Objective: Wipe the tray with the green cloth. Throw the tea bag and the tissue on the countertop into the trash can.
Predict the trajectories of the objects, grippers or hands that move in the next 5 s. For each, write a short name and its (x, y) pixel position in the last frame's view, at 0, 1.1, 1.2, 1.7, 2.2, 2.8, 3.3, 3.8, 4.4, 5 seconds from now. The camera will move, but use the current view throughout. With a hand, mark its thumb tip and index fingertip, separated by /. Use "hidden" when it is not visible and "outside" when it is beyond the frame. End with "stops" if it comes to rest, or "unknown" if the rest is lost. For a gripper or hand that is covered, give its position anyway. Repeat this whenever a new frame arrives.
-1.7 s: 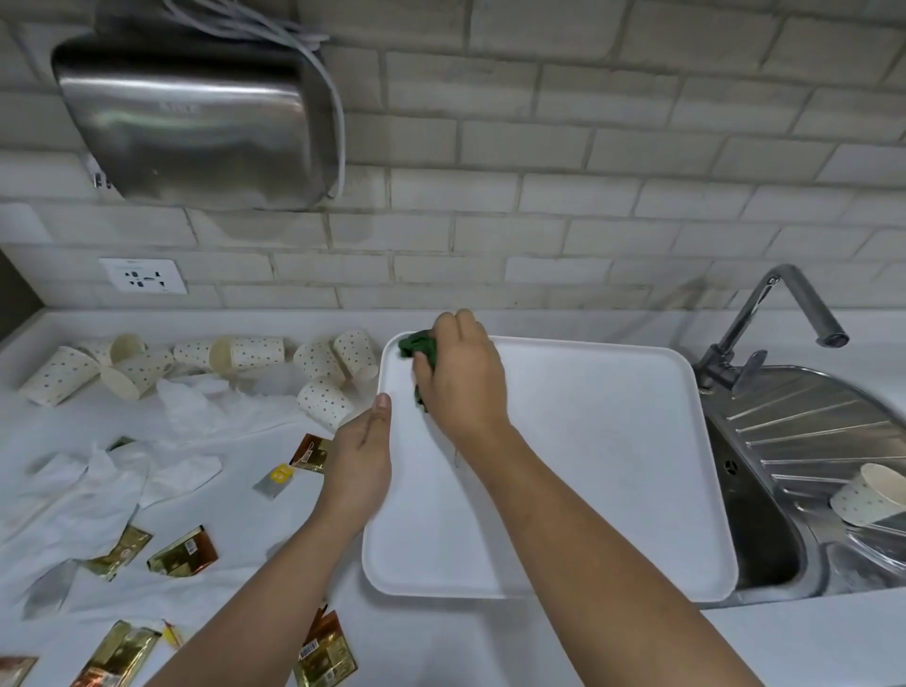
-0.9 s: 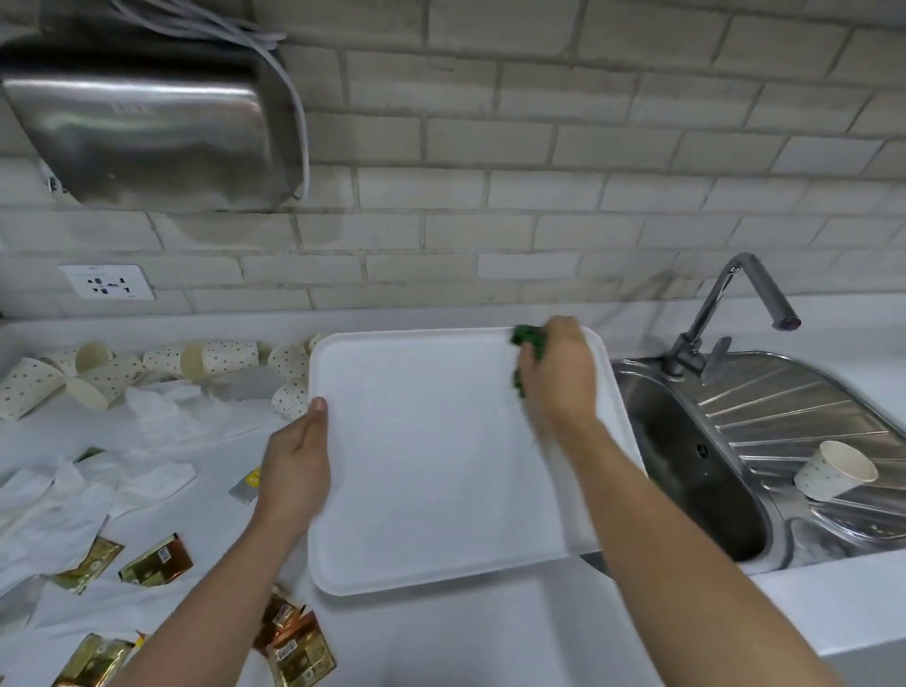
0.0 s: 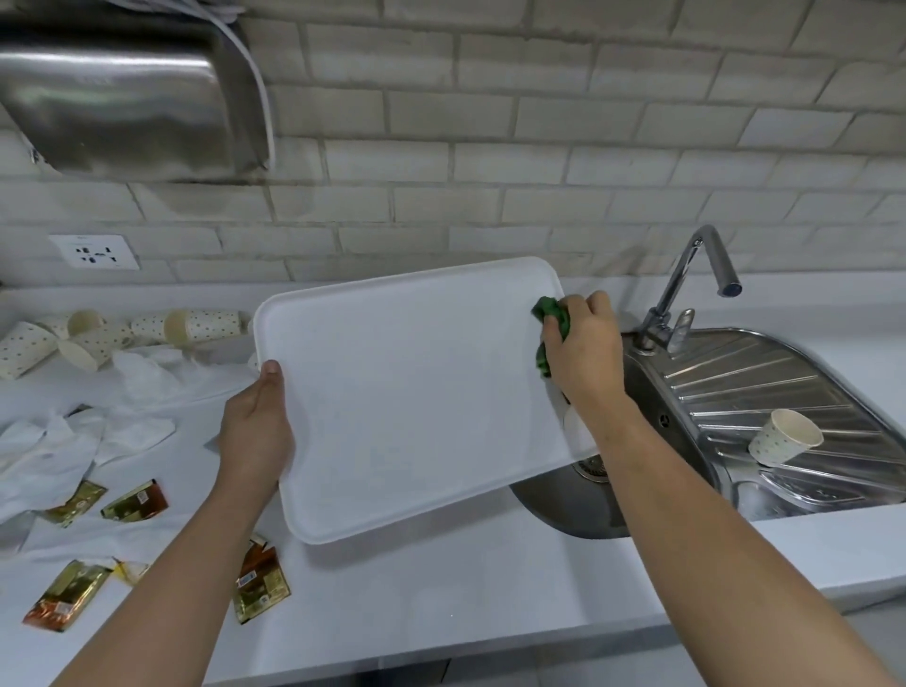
white tray: (422, 397) (370, 402) (372, 402) (436, 381) (436, 366) (424, 386) stops
green cloth: (549, 326) (454, 568) (449, 581) (473, 571) stops
left hand: (268, 360)/(300, 378) (241, 424)/(291, 449) (244, 426)/(297, 446) (342, 436)/(370, 428) (341, 411)/(354, 412) (345, 430)/(337, 443) (351, 424)/(333, 409) (340, 436)/(331, 422) (199, 527)/(192, 504) outside
right hand: (557, 316)/(565, 316) (463, 558)/(439, 549) (460, 570)/(435, 556) (505, 430)/(493, 413) (520, 379)/(504, 379) (501, 396)/(501, 401) (498, 396)/(505, 395) (490, 414)/(499, 399) (360, 469)/(359, 445) (130, 581)/(127, 544)

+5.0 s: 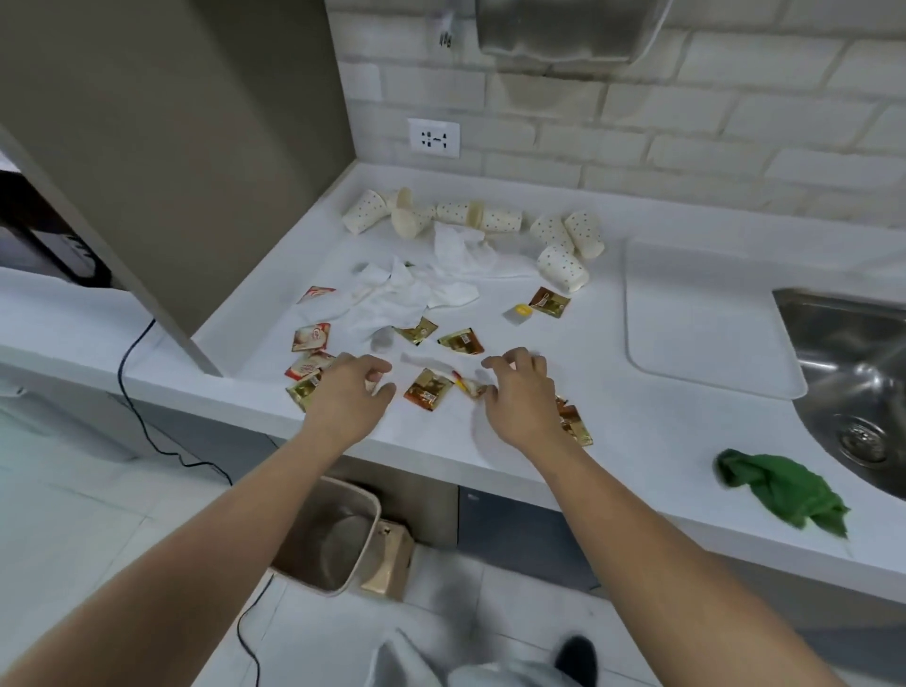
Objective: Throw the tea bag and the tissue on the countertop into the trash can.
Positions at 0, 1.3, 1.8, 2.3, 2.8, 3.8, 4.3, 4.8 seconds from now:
folded white tissue: (442, 365) (468, 335) (487, 355) (461, 373) (451, 383) (372, 410) (275, 524) (340, 514)
gold sachet: (561, 408) (540, 377) (496, 307) (462, 327) (450, 330) (356, 345) (228, 495) hidden
gold sachet: (575, 428) (575, 428) (575, 428) (543, 424) (550, 364) (479, 349) (316, 470) hidden
left hand: (390, 380)/(386, 363) (452, 321)/(446, 305) (469, 332)/(484, 317) (452, 320)/(454, 318) (440, 325)/(443, 323) (352, 333)/(364, 332) (242, 480)/(254, 475) (274, 496)/(277, 469)
right hand: (493, 390)/(487, 364) (549, 388)/(555, 371) (511, 314)/(516, 309) (549, 424)/(545, 388) (556, 359)/(556, 351) (475, 343)/(474, 337) (301, 473)/(308, 456) (301, 496)/(334, 467)

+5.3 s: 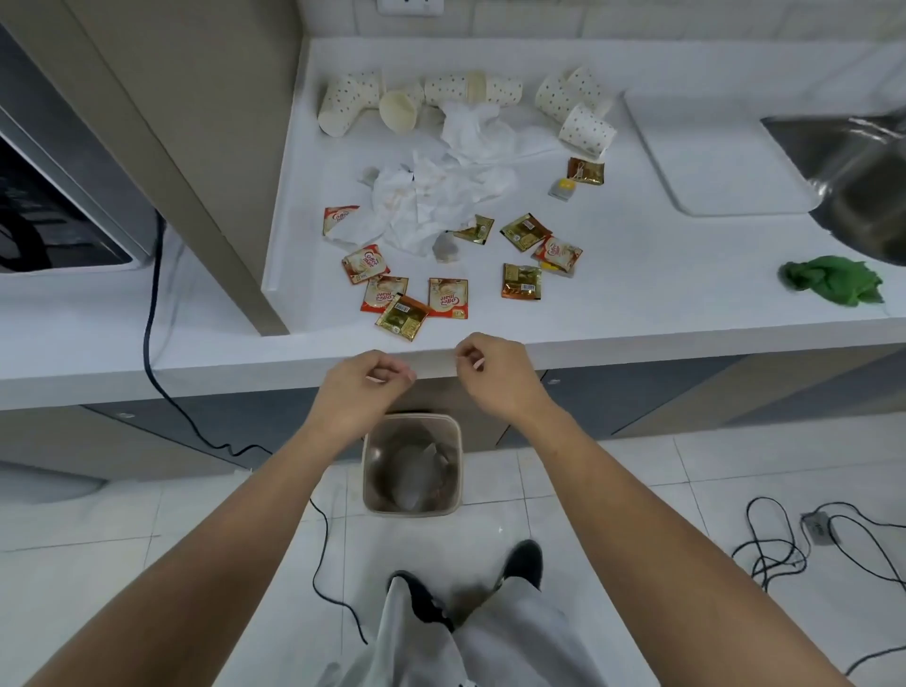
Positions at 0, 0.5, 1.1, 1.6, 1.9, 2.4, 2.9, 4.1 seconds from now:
gold sachet: (521, 282) (514, 281) (529, 250) (508, 243) (497, 245) (498, 251) (509, 253) (458, 261)
gold sachet: (474, 229) (474, 229) (474, 229) (474, 229) (474, 229) (474, 229) (485, 239) (422, 242)
red and cream creamer sachet: (558, 255) (558, 255) (558, 255) (555, 251) (561, 217) (516, 232) (541, 226) (518, 236)
left hand: (411, 372)/(408, 373) (458, 285)/(455, 279) (517, 236)/(504, 232) (504, 231)/(501, 239) (493, 232)/(491, 243) (494, 237)/(490, 245) (506, 235)/(495, 236) (455, 246)/(424, 218)
right hand: (461, 359)/(455, 355) (517, 296)/(515, 269) (523, 253)/(519, 230) (553, 268)/(565, 237) (569, 220)/(567, 223) (525, 244)/(517, 215) (555, 224)/(543, 209) (527, 232)/(522, 220)

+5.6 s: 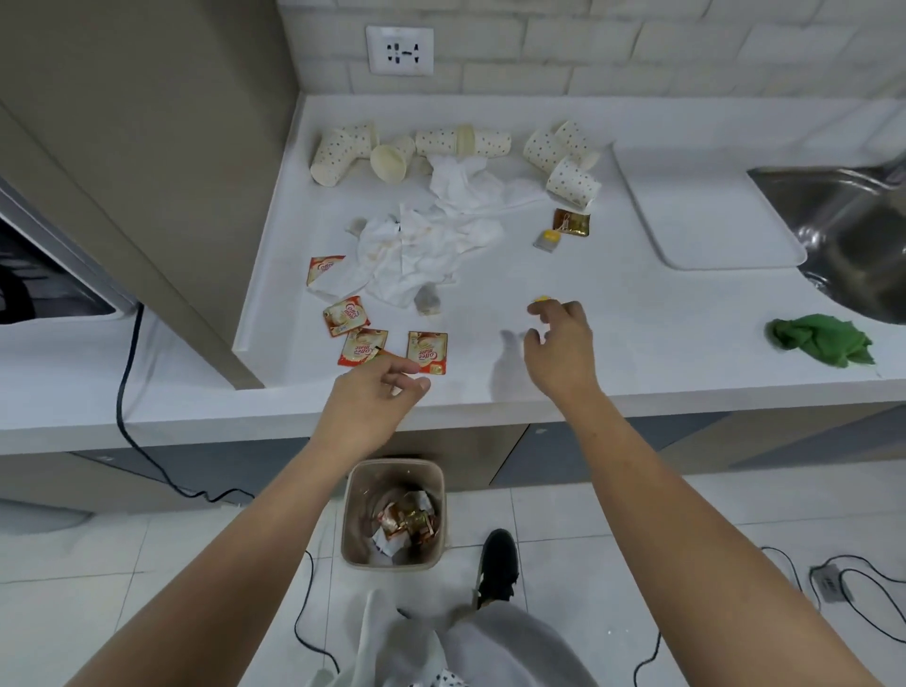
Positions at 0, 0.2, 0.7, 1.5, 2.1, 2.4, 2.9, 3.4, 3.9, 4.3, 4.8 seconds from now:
tea bag with yellow tag: (542, 302) (546, 305) (503, 273) (463, 281) (414, 274) (378, 272) (373, 289) (362, 331) (362, 471) (368, 496) hidden
tea bag with yellow tag: (548, 239) (548, 239) (548, 239) (529, 229) (450, 264) hidden hidden hidden hidden hidden hidden
used tea bag: (428, 299) (428, 299) (428, 299) (428, 299) (428, 299) (431, 296) (479, 246) (501, 238) (416, 439) hidden hidden
white tissue: (399, 269) (399, 269) (399, 269) (399, 269) (399, 269) (401, 281) (456, 248) (479, 264) (413, 477) (410, 467) (394, 519)
left hand: (424, 378)/(418, 369) (448, 345)/(444, 338) (497, 259)/(498, 271) (463, 269)/(459, 261) (411, 261)/(407, 257) (378, 256)/(360, 255) (367, 268)/(352, 263) (358, 322)/(342, 307) (364, 470)/(358, 460) (370, 491)/(362, 487) (360, 477)/(348, 474)
right hand: (536, 332)/(530, 312) (548, 306)/(553, 286) (509, 281)/(513, 268) (529, 233)/(520, 224) (460, 270)/(442, 257) (436, 293)/(433, 288) (483, 238)/(481, 230) (505, 235)/(504, 234) (417, 439)/(425, 432) (418, 472)/(419, 471) (418, 474)/(418, 458)

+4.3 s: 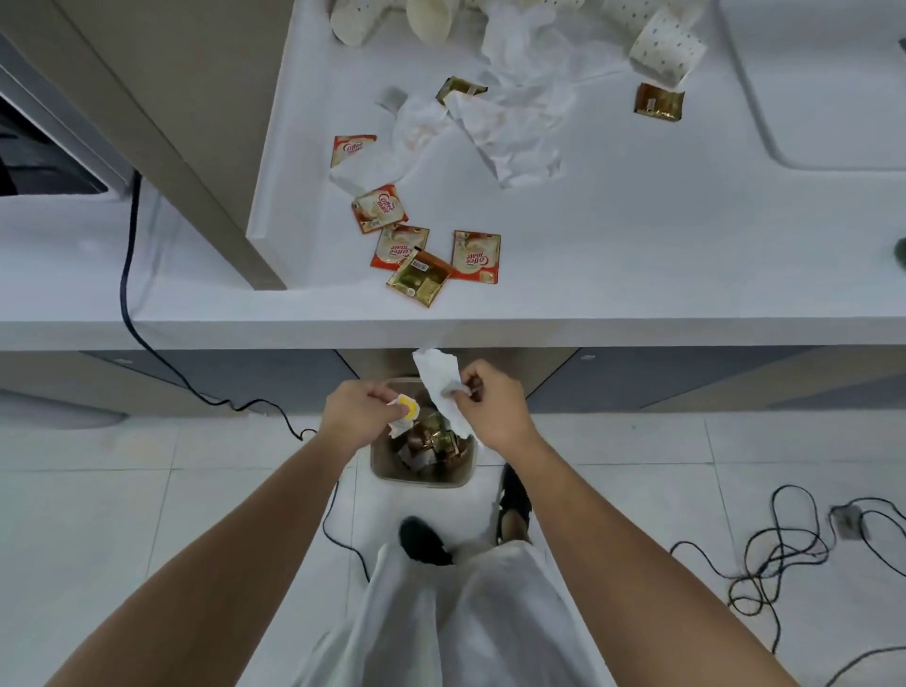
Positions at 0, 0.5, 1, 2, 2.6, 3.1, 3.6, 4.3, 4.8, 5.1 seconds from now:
white tissue: (443, 387) (421, 440) stops
red and cream creamer sachet: (476, 256) (476, 256) (476, 256) (418, 227) (354, 235) (395, 175) (414, 184) (419, 110) (393, 241) (378, 354)
gold sachet: (420, 276) (420, 276) (420, 276) (420, 276) (455, 246) (504, 153) (504, 146) (558, 80) (545, 202) (479, 321)
stained white tissue: (392, 147) (392, 147) (392, 147) (392, 147) (392, 147) (392, 147) (430, 128) (402, 56) (381, 172) (375, 307)
crumpled white tissue: (512, 135) (512, 135) (512, 135) (512, 135) (512, 135) (512, 135) (504, 122) (510, 119) (495, 211) (454, 311)
left hand: (406, 408)/(397, 404) (395, 393)/(381, 389) (399, 299)/(407, 296) (395, 212)/(405, 222) (325, 210)/(339, 211) (400, 138)/(396, 156) (418, 152)/(408, 155) (420, 64)/(415, 67) (388, 201)/(388, 198) (372, 330)/(371, 324)
right hand: (459, 392)/(461, 390) (458, 394)/(457, 376) (478, 250)/(468, 239) (440, 232)/(437, 210) (457, 241)/(456, 236) (514, 148)/(520, 159) (523, 149)/(518, 127) (550, 89)/(562, 74) (535, 207)/(548, 178) (477, 323)/(479, 300)

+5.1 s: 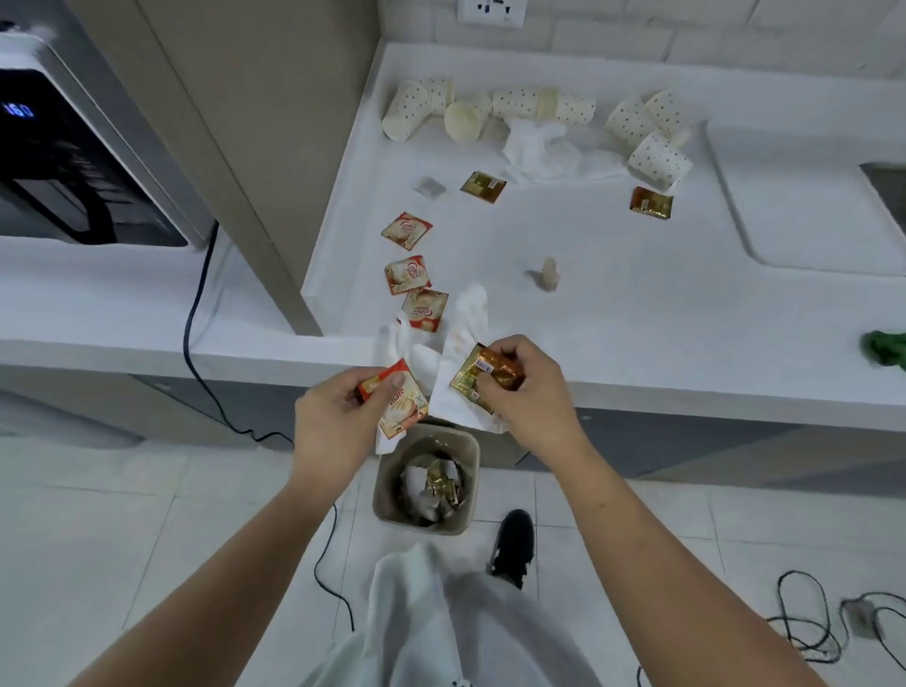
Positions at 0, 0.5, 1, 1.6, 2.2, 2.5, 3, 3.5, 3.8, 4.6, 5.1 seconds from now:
red and cream creamer sachet: (396, 398) (398, 463) hidden hidden hidden hidden hidden hidden hidden hidden hidden
gold sachet: (486, 377) (456, 462) (442, 480) hidden hidden hidden hidden hidden hidden hidden hidden
stained white tissue: (396, 357) (397, 446) (392, 457) (428, 480) stops
crumpled white tissue: (464, 365) (445, 448) (445, 461) (442, 476) stops
beige tea bag: (548, 273) (548, 273) (548, 273) (548, 273) (548, 273) (533, 252) (440, 229) (415, 220) (418, 216) (424, 207) (424, 220)
grey tea bag: (429, 187) (429, 187) (429, 187) (429, 187) (429, 187) (429, 187) (429, 187) (431, 186) (432, 186) (481, 199) (511, 207)
gold sachet: (483, 186) (483, 186) (483, 186) (483, 186) (483, 186) (483, 186) (483, 186) (483, 186) (483, 186) (480, 195) (497, 219)
left hand: (395, 377)/(395, 372) (401, 445)/(400, 448) (413, 456)/(395, 452) (397, 397)/(409, 407) (451, 275)/(463, 277) (478, 252)/(472, 239) (439, 247)/(435, 242) (418, 232)/(419, 241) (420, 224)/(420, 231) (423, 211)/(418, 219) (421, 219)/(401, 225)
right hand: (483, 378)/(486, 358) (452, 462)/(455, 445) (449, 465)/(466, 448) (464, 397)/(453, 389) (535, 277)/(572, 249) (539, 253)/(529, 257) (461, 219)/(452, 209) (447, 209)/(428, 182) (448, 204)/(434, 190) (496, 197)/(492, 168) (522, 202)/(514, 198)

